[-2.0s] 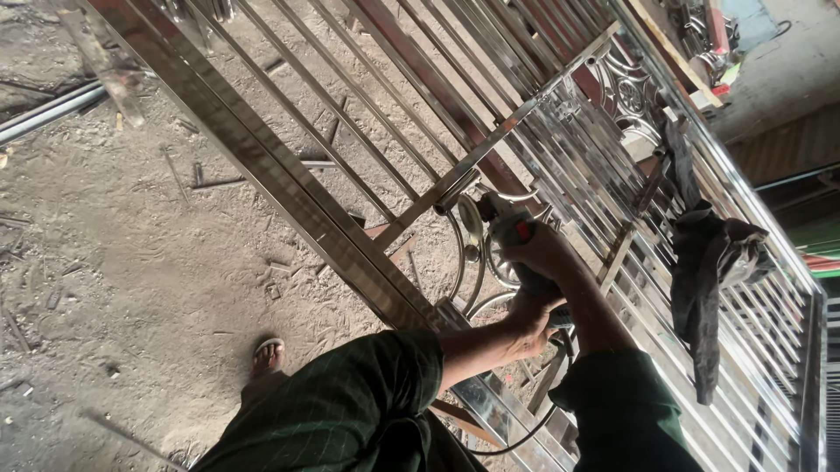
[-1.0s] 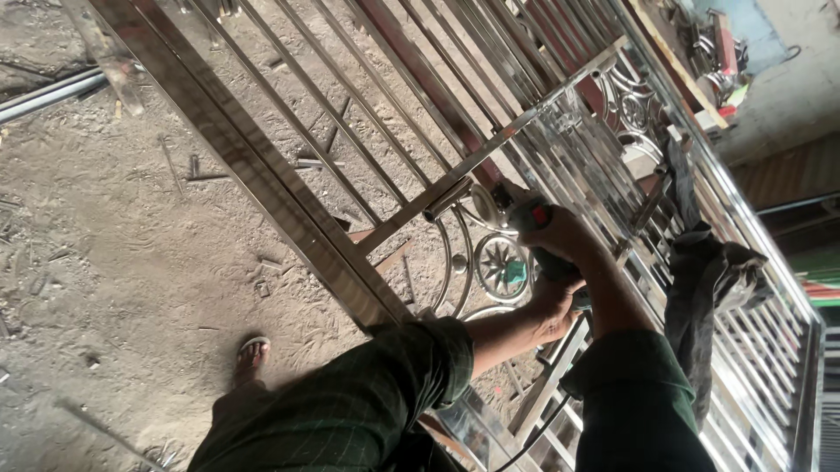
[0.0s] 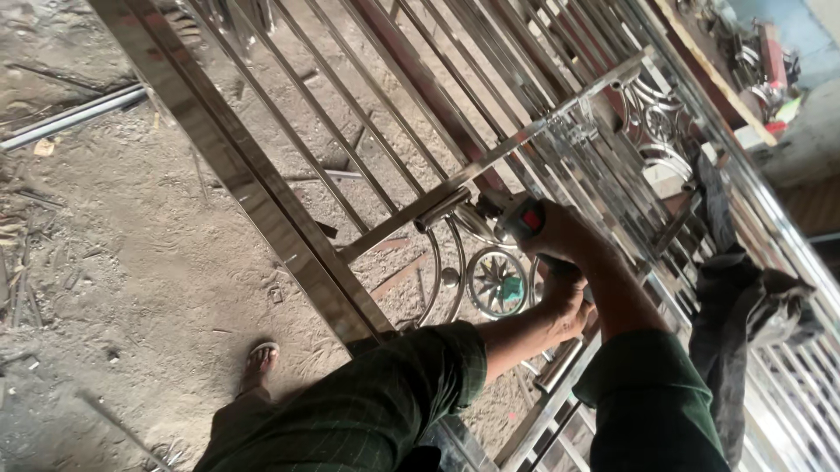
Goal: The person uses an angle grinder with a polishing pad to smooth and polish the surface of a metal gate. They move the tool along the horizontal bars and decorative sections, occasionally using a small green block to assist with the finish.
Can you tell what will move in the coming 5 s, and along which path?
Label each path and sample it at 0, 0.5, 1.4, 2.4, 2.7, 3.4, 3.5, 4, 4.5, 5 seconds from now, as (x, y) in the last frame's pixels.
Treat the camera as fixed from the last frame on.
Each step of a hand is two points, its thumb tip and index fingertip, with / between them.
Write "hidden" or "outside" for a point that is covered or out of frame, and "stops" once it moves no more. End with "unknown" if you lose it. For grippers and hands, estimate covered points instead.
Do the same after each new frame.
angle grinder with polishing pad: (535, 233) (535, 233) (536, 226) (516, 229) (528, 227) (517, 234) (521, 229) (555, 258) (534, 299) (493, 260)
left hand: (601, 265)/(590, 250) (603, 263)/(580, 250) (603, 262)/(591, 258) (577, 271)/(566, 265) (572, 269)/(562, 263) (563, 290)/(556, 282) (561, 286)/(557, 279) (588, 329)/(576, 303) (499, 360)/(505, 356) (478, 292)/(474, 305)
right hand: (523, 252)/(532, 213) (523, 254)/(530, 216) (516, 239)/(531, 205) (500, 243)/(514, 216) (503, 233)/(519, 218) (497, 243)/(519, 230) (500, 232)/(518, 222) (527, 254)/(540, 244) (539, 297)/(523, 285) (502, 247)/(487, 252)

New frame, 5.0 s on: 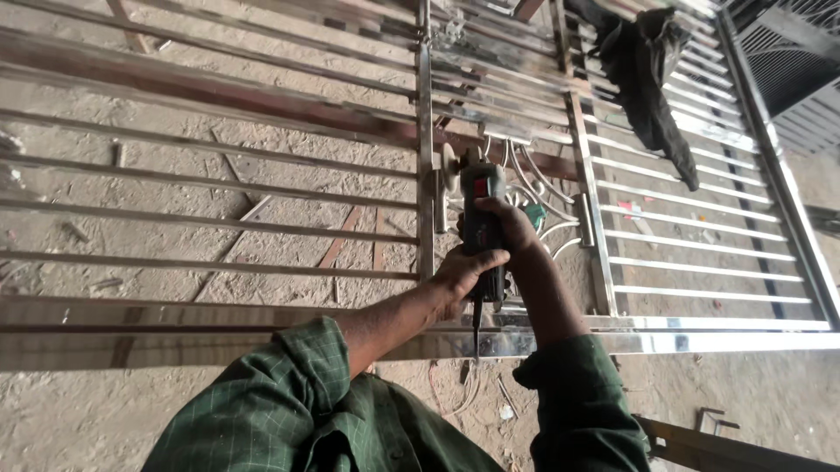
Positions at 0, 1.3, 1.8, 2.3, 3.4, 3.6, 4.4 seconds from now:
angle grinder with polishing pad: (482, 216) (498, 256) (487, 247) (478, 220) (628, 444) outside (674, 364)
left hand: (504, 257)/(500, 259) (523, 310)/(514, 300) (514, 299)/(506, 284) (504, 264)/(497, 265) outside/(581, 444) outside/(603, 471) (631, 429)/(623, 384)
right hand: (480, 202)/(466, 209) (498, 248)/(485, 248) (487, 238)/(475, 234) (477, 211)/(470, 213) (629, 443)/(615, 418) outside/(649, 458) (676, 364)/(679, 343)

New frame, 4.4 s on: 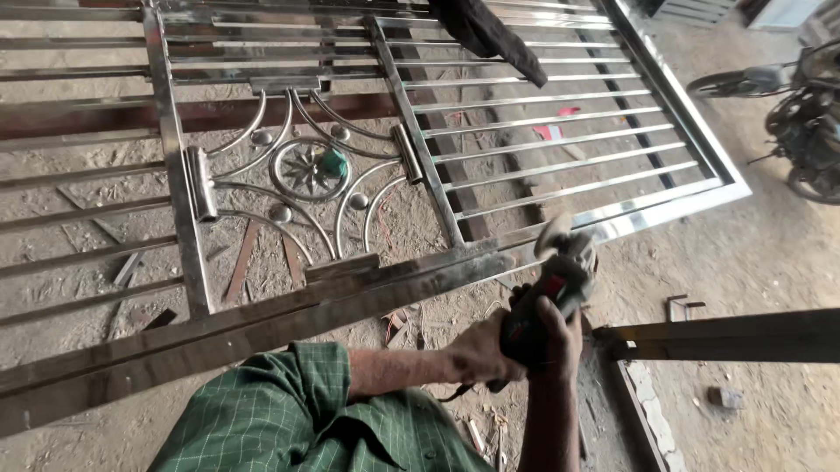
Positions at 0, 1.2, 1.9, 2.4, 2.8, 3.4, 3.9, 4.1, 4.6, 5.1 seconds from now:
angle grinder with polishing pad: (545, 302) (482, 169) (483, 167) (482, 168) (480, 169) (463, 143) (469, 141) (469, 136) (458, 129) (466, 132)
left hand: (515, 381)/(511, 334) (545, 203)/(524, 191) (541, 207)/(531, 195) (540, 212)/(524, 200) (544, 210)/(527, 198) (523, 177)/(510, 167) (525, 175)/(511, 170) (531, 170)/(519, 160) (515, 158)/(511, 150) (525, 169)/(507, 161)
right hand: (540, 302)/(549, 277) (474, 188)/(482, 115) (475, 184)/(488, 114) (472, 186)/(492, 116) (476, 188)/(490, 117) (458, 161)/(468, 93) (458, 155)/(473, 83) (460, 153)/(470, 83) (452, 150)/(458, 81) (461, 148)/(470, 83)

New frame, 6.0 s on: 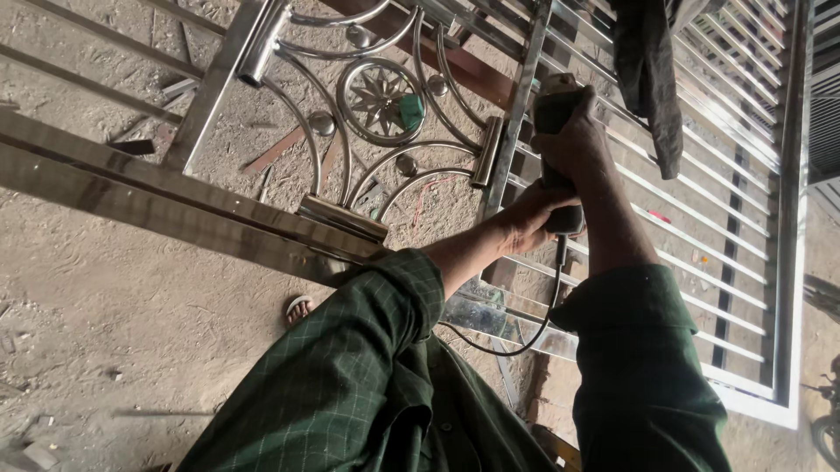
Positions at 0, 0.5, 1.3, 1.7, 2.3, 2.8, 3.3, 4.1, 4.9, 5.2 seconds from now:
angle grinder with polishing pad: (558, 135) (562, 141) (562, 114) (561, 117) (560, 102) (566, 101) (571, 107) (583, 84) (570, 78) (575, 70)
left hand: (585, 197)/(585, 187) (594, 209)/(589, 199) (589, 188)/(574, 168) (592, 177)/(584, 166) (593, 157)/(593, 154) (598, 165)/(590, 159) (592, 171)/(577, 159) (598, 156)/(585, 145) (605, 127)/(599, 131) (603, 128)/(594, 124)
right hand: (537, 145)/(603, 82) (543, 151)/(600, 93) (546, 126)/(611, 74) (543, 128)/(603, 66) (540, 112)/(600, 48) (545, 109)/(599, 57) (548, 108)/(612, 59) (560, 92)/(629, 41) (545, 80)/(598, 21) (554, 78)/(611, 28)

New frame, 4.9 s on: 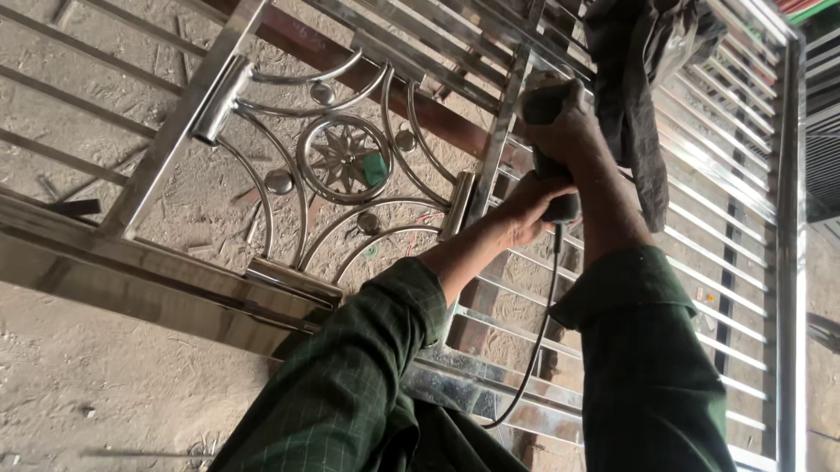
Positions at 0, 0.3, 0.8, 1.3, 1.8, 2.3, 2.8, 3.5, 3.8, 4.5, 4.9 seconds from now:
angle grinder with polishing pad: (551, 128) (556, 121) (560, 115) (567, 95) (557, 91) (556, 94) (560, 99) (602, 327) (522, 368) (487, 350) (482, 352)
left hand: (586, 182)/(582, 183) (585, 183)/(577, 176) (588, 171)/(582, 169) (596, 151)/(590, 148) (588, 143)/(585, 140) (587, 143)/(582, 141) (582, 153)/(570, 148) (588, 434)/(568, 362) outside/(531, 424) (515, 464)/(518, 426) (509, 467)/(517, 435)
right hand: (527, 129)/(581, 70) (537, 127)/(595, 75) (534, 121)/(604, 63) (544, 102)/(606, 47) (538, 100)/(595, 42) (534, 95)/(594, 39) (539, 93)/(603, 48) (572, 337)/(649, 307) (491, 374)/(576, 334) (466, 368)/(528, 309) (460, 363)/(525, 305)

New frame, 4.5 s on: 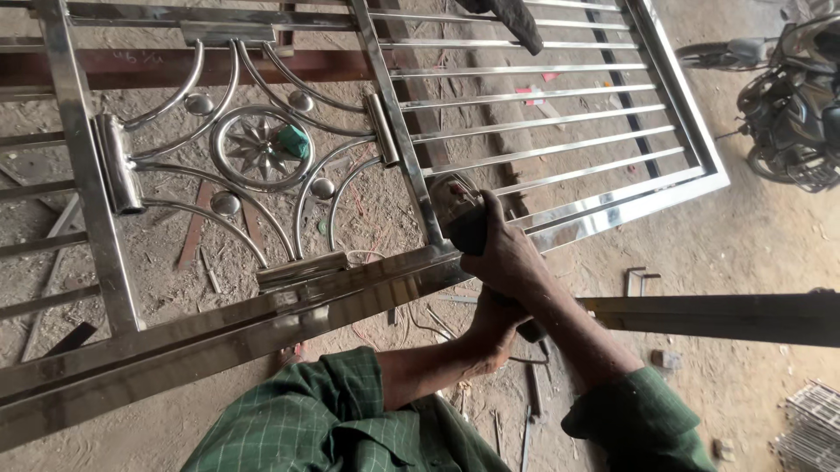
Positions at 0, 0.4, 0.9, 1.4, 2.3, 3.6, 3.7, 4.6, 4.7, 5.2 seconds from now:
angle grinder with polishing pad: (476, 239) (474, 242) (479, 233) (479, 216) (461, 200) (456, 214) (442, 241) (416, 307) (412, 295) (408, 285)
left hand: (548, 305)/(534, 280) (545, 309)/(537, 286) (533, 301)/(512, 262) (553, 284)/(545, 276) (531, 263)/(510, 236) (493, 284)/(443, 264) (485, 304)/(430, 280) (488, 371)/(399, 347) (477, 362)/(378, 338) (462, 351)/(369, 338)
right hand: (469, 263)/(489, 186) (462, 261)/(484, 182) (464, 252)/(491, 181) (472, 243)/(494, 172) (454, 218)/(479, 153) (471, 212)/(436, 212) (453, 237)/(416, 243) (412, 285)/(372, 330) (414, 270)/(371, 317) (419, 263)/(379, 311)

